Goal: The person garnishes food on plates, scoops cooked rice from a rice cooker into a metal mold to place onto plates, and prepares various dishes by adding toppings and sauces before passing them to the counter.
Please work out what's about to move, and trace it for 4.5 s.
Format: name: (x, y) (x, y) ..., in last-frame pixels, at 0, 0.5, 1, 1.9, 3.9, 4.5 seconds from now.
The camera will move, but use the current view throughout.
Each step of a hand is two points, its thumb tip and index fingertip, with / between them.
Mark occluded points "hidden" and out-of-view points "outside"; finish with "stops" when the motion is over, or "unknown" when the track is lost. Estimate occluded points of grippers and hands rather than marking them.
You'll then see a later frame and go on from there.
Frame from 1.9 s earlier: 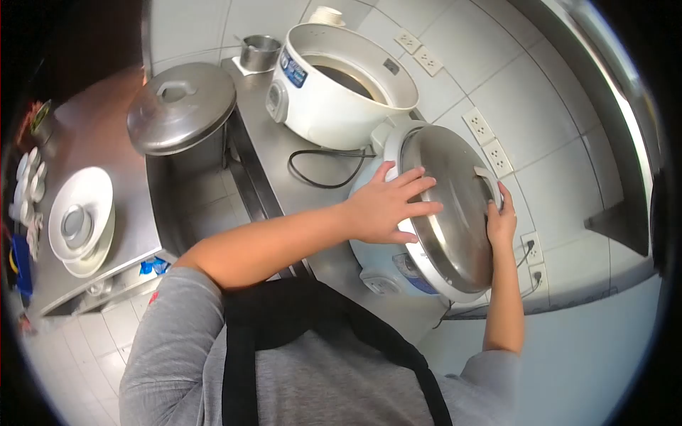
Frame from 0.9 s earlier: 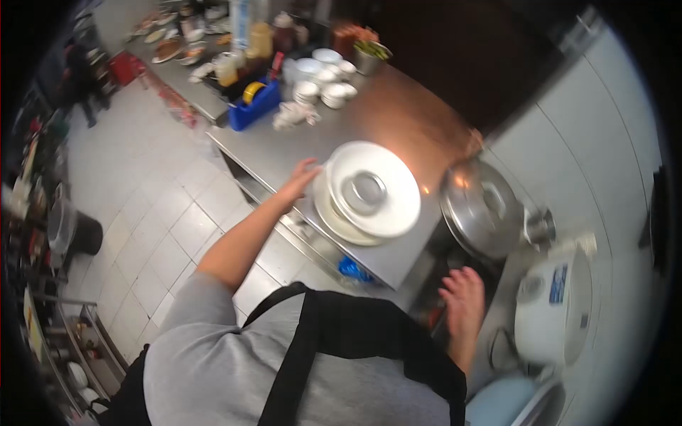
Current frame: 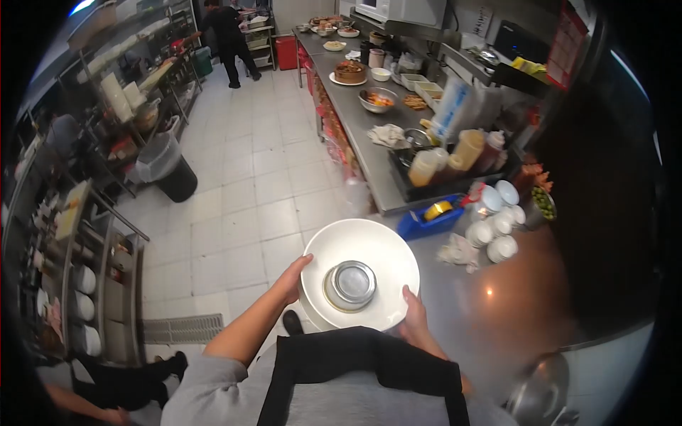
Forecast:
large white plate: (360, 274) (281, 158) (303, 112) (382, 92) hidden (340, 59)
large white plate: (318, 317) (252, 206) (279, 122) (306, 61) hidden hidden
round metal rice mold: (351, 284) (271, 157) (296, 105) (343, 59) hidden (336, 59)
left hand: (310, 254)/(321, 259) (233, 135)/(249, 139) (282, 88)/(289, 91) (283, 53)/(289, 55) unknown
right hand: (407, 287)/(396, 282) (314, 155)/(316, 149) (333, 89)/(334, 90) (357, 51)/(361, 57) unknown

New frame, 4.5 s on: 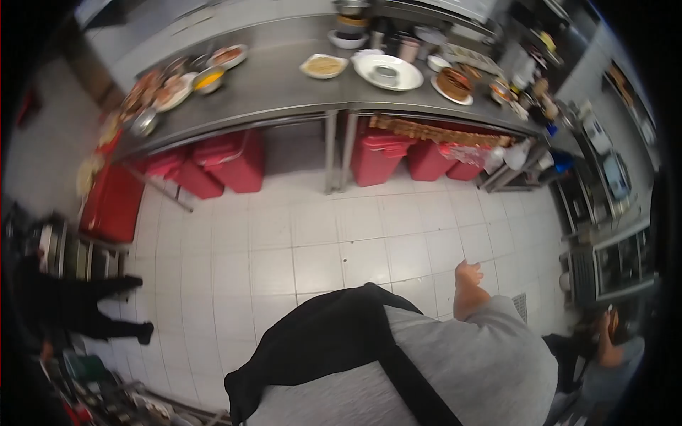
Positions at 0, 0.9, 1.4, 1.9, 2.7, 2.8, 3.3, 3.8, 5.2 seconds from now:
round metal rice mold: (385, 75) (385, 75) (385, 75) (385, 75) (385, 75) (385, 75) (385, 75) (387, 75) (418, 70)
left hand: (234, 347)/(223, 346) (427, 165)/(427, 160) (444, 180)/(447, 173) (454, 200)/(458, 189) (489, 129)/(489, 131) (492, 100)/(491, 102) (452, 45)/(448, 45) (414, 70)/(408, 56) (392, 70)/(403, 65)
right hand: (464, 259)/(479, 263) (475, 293)/(472, 296) (475, 300)/(472, 304) (435, 342)/(426, 344) (492, 291)/(492, 293) (497, 275)/(498, 277) (522, 134)/(522, 137) (504, 59)/(502, 58) (429, 58)/(425, 64)

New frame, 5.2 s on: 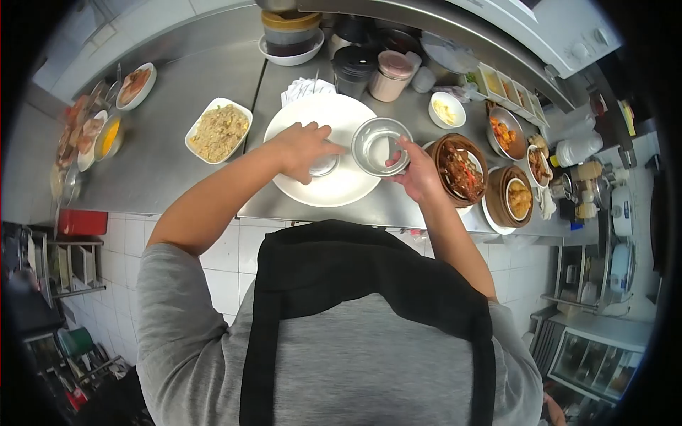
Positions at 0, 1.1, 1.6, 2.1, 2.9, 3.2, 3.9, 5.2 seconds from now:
round metal rice mold: (380, 146) (557, 227) (543, 204) stops
round metal rice mold: (323, 162) (559, 226) hidden hidden hidden hidden hidden hidden
steel mixing bowl: (506, 133) (506, 133) (517, 123) (416, 107) (343, 124) (335, 116) (324, 108) (362, 119)
left hand: (304, 174)/(337, 151) (496, 126)/(483, 119) (501, 115)/(498, 115) (384, 150)/(373, 150) (289, 205)/(275, 192) (288, 205)/(274, 193) (339, 190)/(343, 171) (236, 190)/(223, 163)
right hand: (403, 137)/(394, 143) (567, 232)/(558, 230) (564, 185)/(559, 180) (466, 107)/(463, 94) (361, 106)/(346, 88) (347, 103)/(327, 87) (334, 103)/(307, 86) (397, 116)/(380, 93)

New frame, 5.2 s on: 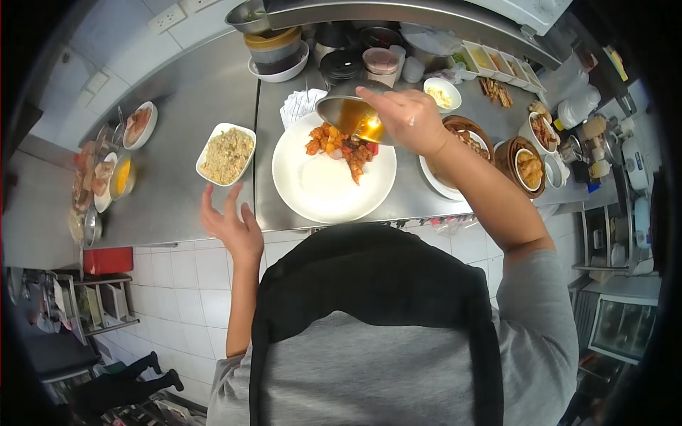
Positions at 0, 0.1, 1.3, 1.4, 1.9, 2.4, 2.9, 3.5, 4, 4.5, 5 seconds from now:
large white plate: (334, 167) (334, 167) (334, 167) (334, 167) (334, 167) (337, 163) (398, 172) (509, 105) (519, 92) (512, 91) (516, 84)
steel mixing bowl: (355, 118) (357, 116) (216, 146) (187, 173) (151, 174) stops
left hand: (249, 206)/(232, 183) (255, 204)/(236, 178) (205, 198)/(205, 201) (174, 215)/(176, 214) (174, 199)/(185, 208) (310, 201)/(307, 197) (378, 237)/(358, 231) (493, 117)/(478, 117) (505, 97)/(497, 98) (498, 97)/(491, 100) (500, 90)/(495, 95)
right hand: (386, 108)/(363, 90) (388, 109)/(368, 91) (249, 170)/(261, 150) (222, 196)/(230, 171) (370, 151)/(359, 149) (521, 77)/(523, 76) (511, 69)/(507, 69) (520, 65)/(516, 64) (556, 75)/(552, 69) (524, 68)/(521, 67) (514, 69)/(511, 68)

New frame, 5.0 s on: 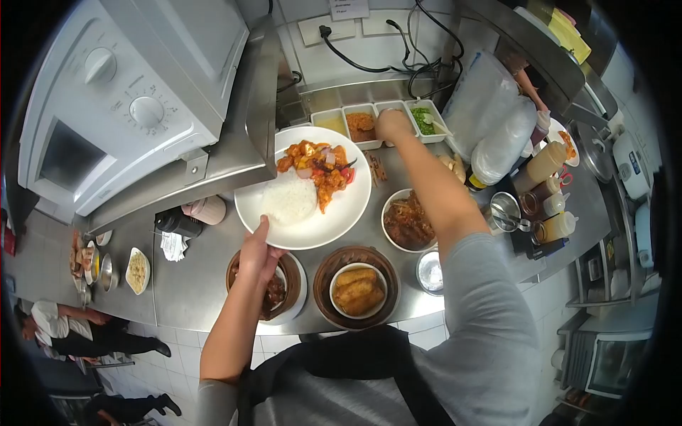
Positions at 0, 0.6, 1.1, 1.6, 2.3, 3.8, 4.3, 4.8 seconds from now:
large white plate: (305, 187) (319, 177) (331, 217) (543, 338) (606, 166) (616, 121) stops
white plate with rice and fried pieces: (564, 144) (564, 144) (564, 144) (564, 144) (564, 144) (588, 183) (580, 191) (580, 191)
crumpled white cloth: hidden hidden hidden hidden (560, 198) (560, 198) (585, 235) (585, 246)
left hand: (264, 215)/(276, 215) (280, 202)/(286, 197) (280, 250)/(294, 242) (498, 361)/(492, 334) (600, 289)/(580, 263) (586, 232)/(588, 216) (588, 235)/(591, 229) (586, 257)/(595, 244)
right hand: (382, 126)/(383, 123) (366, 121)/(363, 119) (389, 125)/(398, 121) (581, 321)/(558, 310) (617, 182)/(608, 173) (581, 199)/(577, 194) (573, 246)/(571, 240) (591, 237)/(585, 238)

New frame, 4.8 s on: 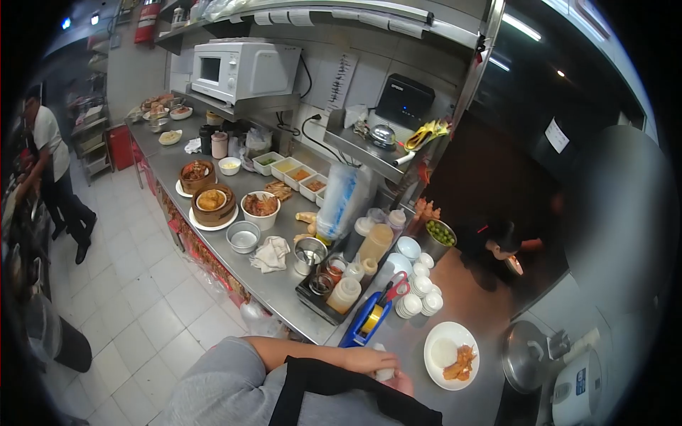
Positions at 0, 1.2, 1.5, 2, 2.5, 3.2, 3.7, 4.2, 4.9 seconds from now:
crumpled white cloth: (384, 364) (373, 345) (369, 340) (372, 344) (373, 347) (374, 347) (372, 345) (370, 347) (367, 349)
paper order ticket: (375, 21) (375, 21) (375, 21) (369, 20) (363, 21) (353, 21) hidden hidden hidden
left hand: (374, 373)/(397, 368) (282, 35)/(286, 26) (332, 18)/(333, 16) (330, 10)/(331, 13) (334, 19)/(337, 14) (324, 29)/(335, 10) (328, 26)/(338, 14) unknown
right hand: (400, 363)/(389, 357) (362, 356)/(378, 346) (358, 353)/(375, 342) (359, 357)/(372, 346) stops

